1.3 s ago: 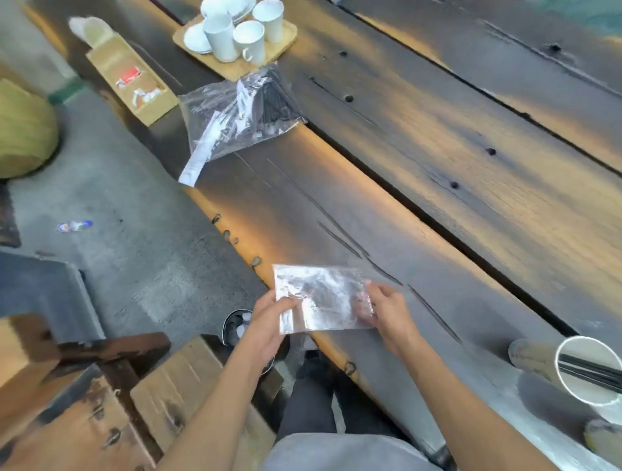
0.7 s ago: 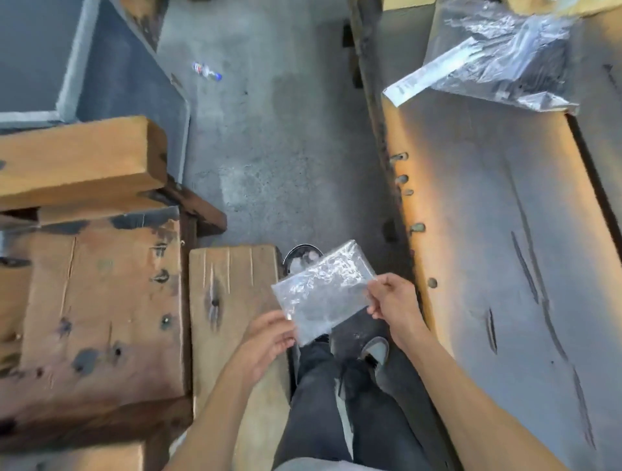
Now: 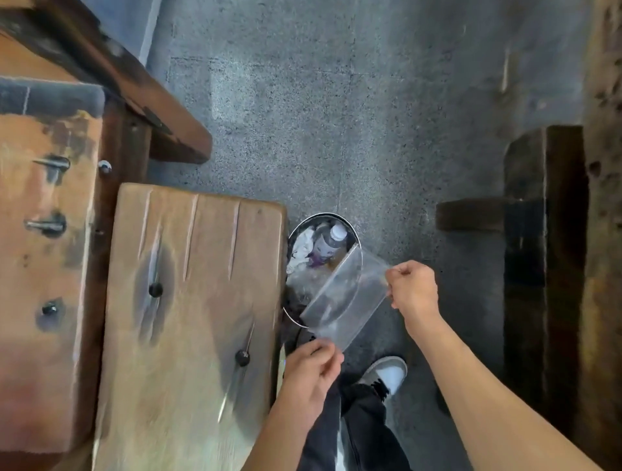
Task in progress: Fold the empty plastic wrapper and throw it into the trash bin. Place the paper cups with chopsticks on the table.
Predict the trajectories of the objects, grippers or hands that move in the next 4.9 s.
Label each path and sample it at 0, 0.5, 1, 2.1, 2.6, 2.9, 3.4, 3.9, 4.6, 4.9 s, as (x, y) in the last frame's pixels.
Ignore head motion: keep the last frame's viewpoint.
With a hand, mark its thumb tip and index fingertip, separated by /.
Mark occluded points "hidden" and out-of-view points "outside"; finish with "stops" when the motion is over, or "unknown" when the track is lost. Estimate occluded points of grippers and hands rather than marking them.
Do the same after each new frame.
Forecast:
clear plastic wrapper: (347, 296) (320, 269) (320, 269) hidden hidden hidden hidden hidden hidden hidden
left hand: (335, 351)/(336, 349) (329, 326)/(333, 333) unknown
right hand: (392, 272)/(387, 278) (354, 255)/(349, 258) unknown

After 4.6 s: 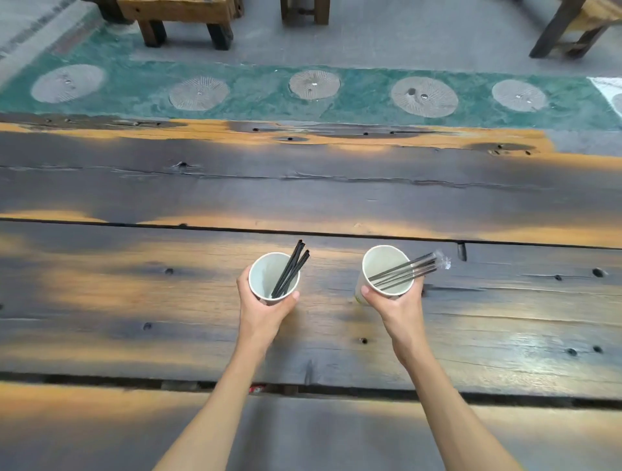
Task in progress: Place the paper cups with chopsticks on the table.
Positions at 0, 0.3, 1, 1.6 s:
paper cup with black chopsticks: (274, 280) (282, 214) (285, 198) (287, 197)
paper cup with metal chopsticks: (385, 275) (375, 216) (366, 204) (365, 201)
left hand: (297, 299)/(263, 267) (301, 228)/(272, 204) (301, 215)/(276, 190) (303, 215)/(271, 187)
right hand: (362, 290)/(393, 265) (357, 227)/(382, 209) (350, 213)/(375, 197) (348, 220)/(376, 196)

